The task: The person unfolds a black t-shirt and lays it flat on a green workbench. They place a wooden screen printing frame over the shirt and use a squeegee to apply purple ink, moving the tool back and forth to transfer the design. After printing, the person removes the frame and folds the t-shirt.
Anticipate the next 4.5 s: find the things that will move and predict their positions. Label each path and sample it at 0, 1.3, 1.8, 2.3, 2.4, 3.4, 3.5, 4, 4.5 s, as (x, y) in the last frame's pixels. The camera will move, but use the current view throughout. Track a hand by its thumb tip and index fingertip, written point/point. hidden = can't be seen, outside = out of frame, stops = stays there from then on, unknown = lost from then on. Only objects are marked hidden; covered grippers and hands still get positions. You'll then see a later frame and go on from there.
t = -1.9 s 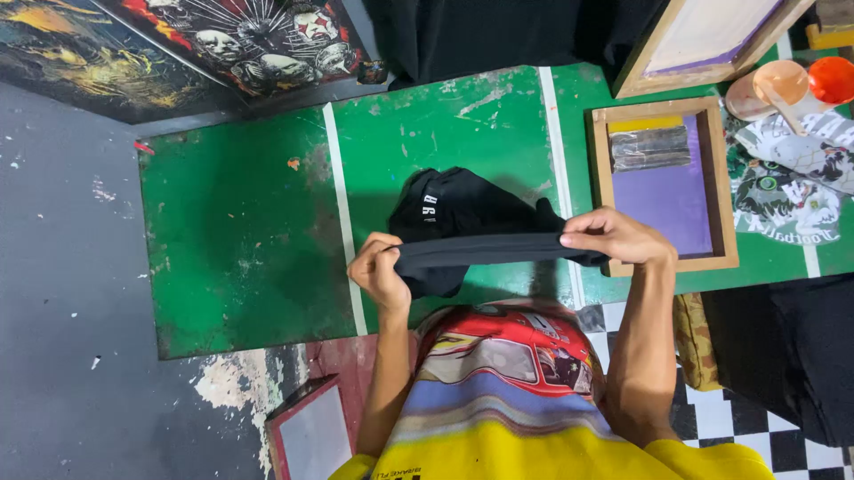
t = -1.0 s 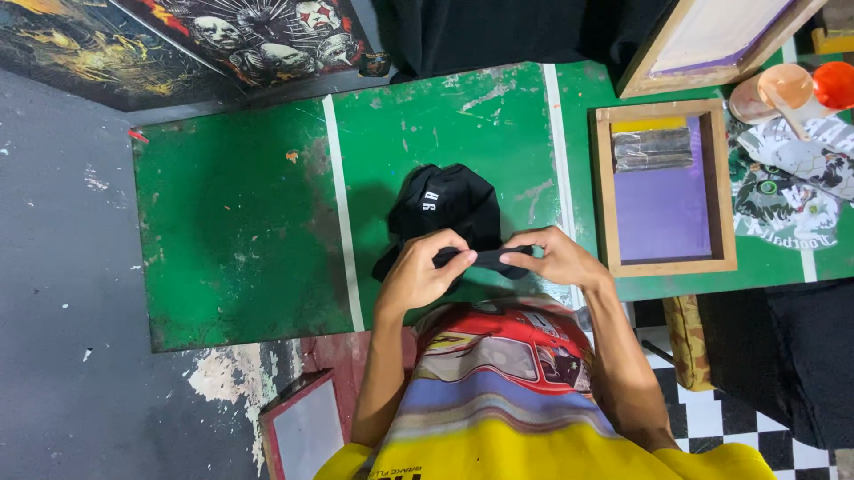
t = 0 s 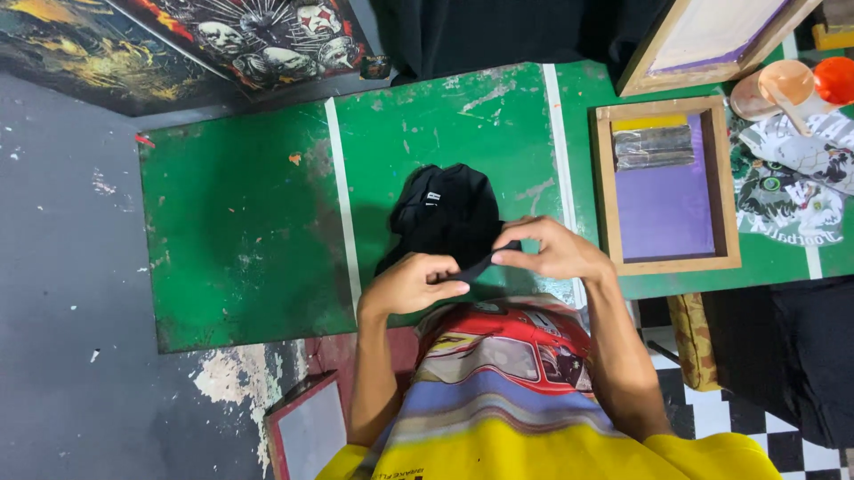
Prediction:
black t-shirt: (448, 221) (469, 219) (468, 220) (468, 224) (466, 221) (462, 235) (463, 228) (472, 233) (455, 230)
left hand: (462, 291)/(457, 285) (448, 258)/(442, 271) (468, 279)/(465, 267) (448, 251)/(451, 246) (457, 246)/(459, 239) (479, 231)/(479, 232) (475, 237)/(472, 233) (416, 243)/(417, 245) (452, 248)/(454, 247)
right hand: (494, 259)/(492, 261) (525, 230)/(528, 191) (484, 275)/(480, 256) (532, 240)/(531, 224) (506, 245)/(502, 201) (482, 234)/(490, 223) (496, 228)/(498, 230) (569, 166)/(566, 179) (488, 229)/(493, 235)

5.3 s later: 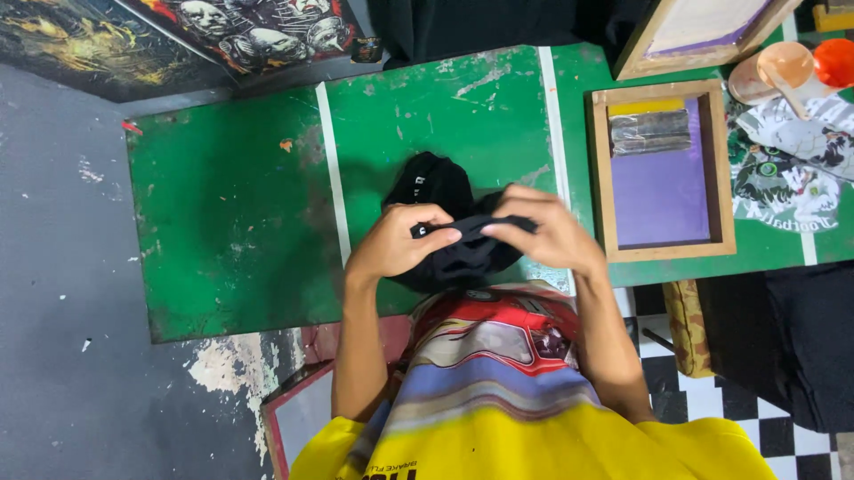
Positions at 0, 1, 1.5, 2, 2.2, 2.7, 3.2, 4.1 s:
black t-shirt: (454, 224) (466, 232) (469, 236) (488, 220) (504, 218) (452, 175) (412, 174) (417, 170)
left hand: (455, 234)/(455, 232) (417, 264)/(410, 258) (454, 215)/(471, 187) (484, 210)/(468, 182) (473, 210)/(475, 192) (368, 223)/(360, 205) (499, 236)/(501, 219) (484, 250)/(480, 240)
right hand: (486, 226)/(491, 228) (617, 189)/(619, 196) (472, 215)/(473, 204) (558, 175)/(567, 165) (642, 167)/(684, 136) (626, 181)/(637, 170) (502, 232)/(501, 218) (499, 232)/(496, 224)

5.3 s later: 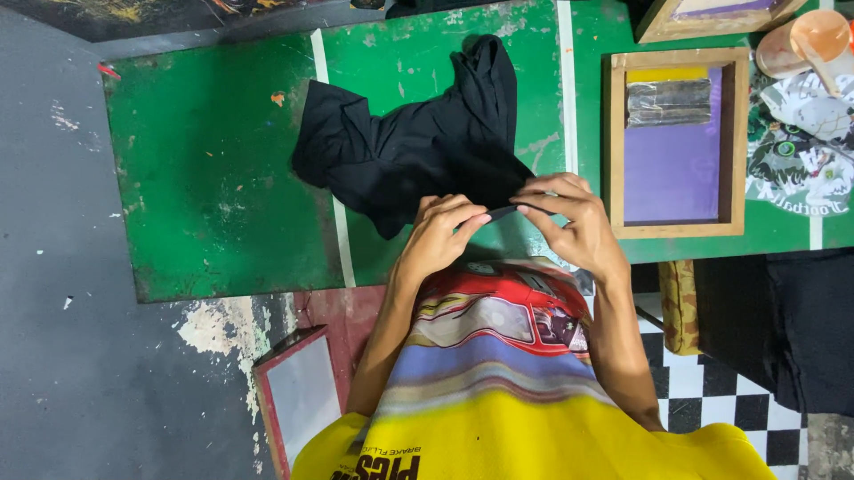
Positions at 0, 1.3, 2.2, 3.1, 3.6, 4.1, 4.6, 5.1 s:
black t-shirt: (424, 149) (429, 152) (445, 157) (458, 162) (461, 161) (473, 165) (481, 164) (481, 166)
left hand: (485, 218)/(491, 216) (480, 221)/(483, 216) (468, 223)/(471, 219) (485, 231)/(490, 226) (481, 227)/(485, 222) (475, 225)/(479, 219) (467, 231)/(467, 234) (464, 240)/(462, 240)
right hand: (518, 209)/(511, 204) (506, 222)/(500, 211) (504, 221)/(497, 220) (496, 230)/(488, 225) (499, 231)/(492, 224) (488, 232)/(481, 225) (505, 226)/(496, 208) (504, 228)/(499, 219)

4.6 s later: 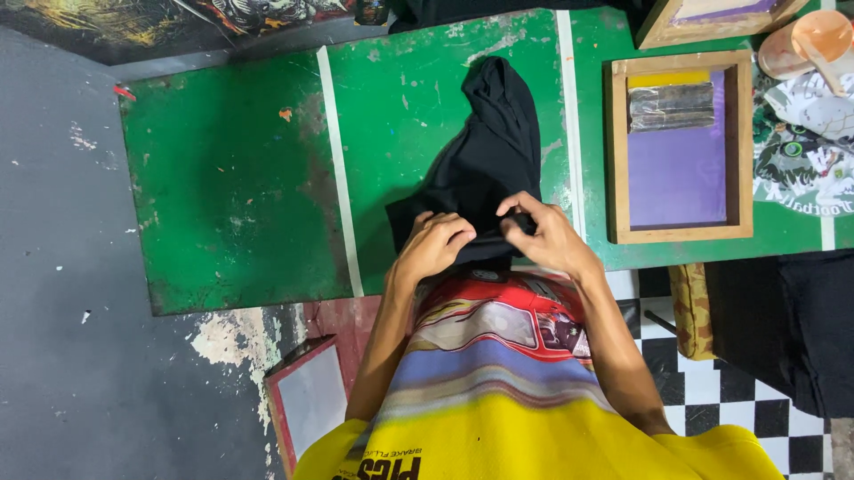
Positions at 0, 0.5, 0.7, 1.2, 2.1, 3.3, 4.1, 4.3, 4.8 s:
black t-shirt: (483, 167) (484, 168) (489, 169) (492, 166) (495, 175) (491, 178) (492, 174) (483, 176) (473, 188)
left hand: (472, 234)/(473, 237) (469, 243)/(468, 243) (479, 236)/(477, 234) (481, 239)/(481, 236) (469, 231)/(472, 226) (483, 228)/(482, 223) (444, 232)/(457, 212) (459, 252)/(478, 229) (487, 288)/(488, 257)
right hand: (508, 228)/(499, 210) (508, 230)/(503, 221) (493, 250)/(488, 223) (494, 241)/(490, 234) (500, 225)/(498, 219) (502, 227)/(501, 211) (558, 213)/(553, 207) (551, 227)/(558, 224) (504, 252)/(532, 225)

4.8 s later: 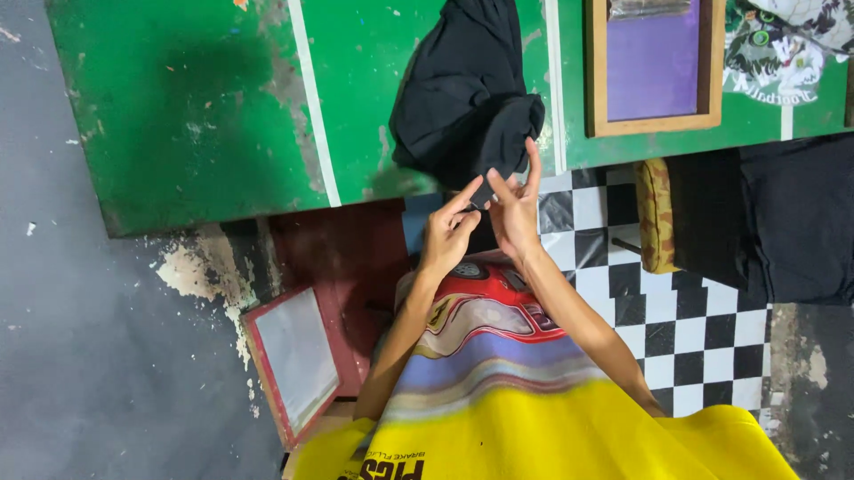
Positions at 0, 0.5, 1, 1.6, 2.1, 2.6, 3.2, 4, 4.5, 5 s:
black t-shirt: (467, 100) (465, 111) (479, 89) (488, 76) (484, 69) (480, 60) (488, 72) (516, 46) (513, 39) (509, 34)
left hand: (476, 215)/(480, 180) (466, 211)/(451, 171) (480, 161)/(472, 158) (400, 3)/(447, 23) (444, 88)/(434, 72) (452, 90)/(430, 56) (414, 56)/(402, 55) (413, 91)/(421, 76) (425, 90)/(431, 65) (436, 93)/(445, 59)
right hand: (496, 177)/(529, 148) (537, 160)/(545, 149) (498, 159)/(499, 140) (554, 69)/(516, 73) (510, 67)/(526, 100) (476, 114)/(474, 77) (559, 69)/(555, 48) (555, 76)/(549, 74) (503, 73)/(512, 94) (482, 90)/(490, 96)

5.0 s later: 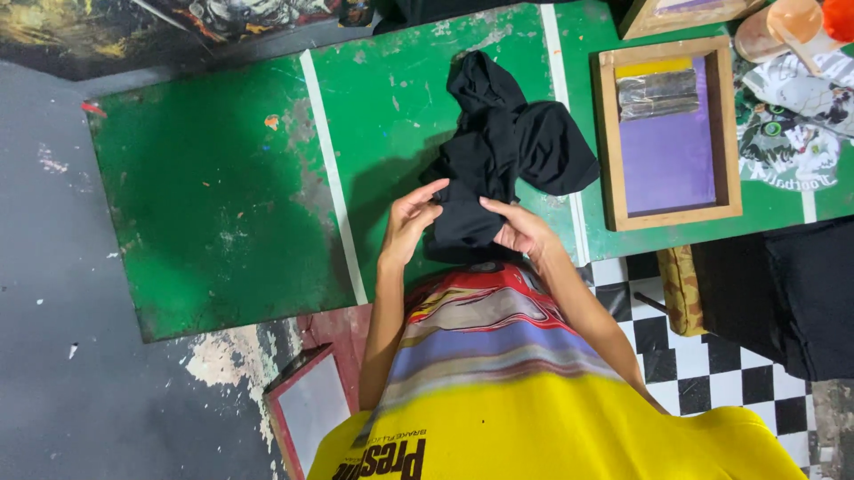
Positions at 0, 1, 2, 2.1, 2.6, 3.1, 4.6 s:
left hand: (440, 211)/(444, 183) (433, 210)/(437, 180) (421, 199)/(409, 181) (411, 197)/(398, 178) (444, 215)/(452, 167) (466, 201)/(468, 189) (451, 170)/(459, 161)
right hand: (479, 201)/(486, 200) (460, 182)/(478, 175) (461, 192)/(478, 183) (474, 191)/(482, 188) (495, 190)/(506, 173) (474, 208)/(470, 197) (547, 166)/(541, 173)

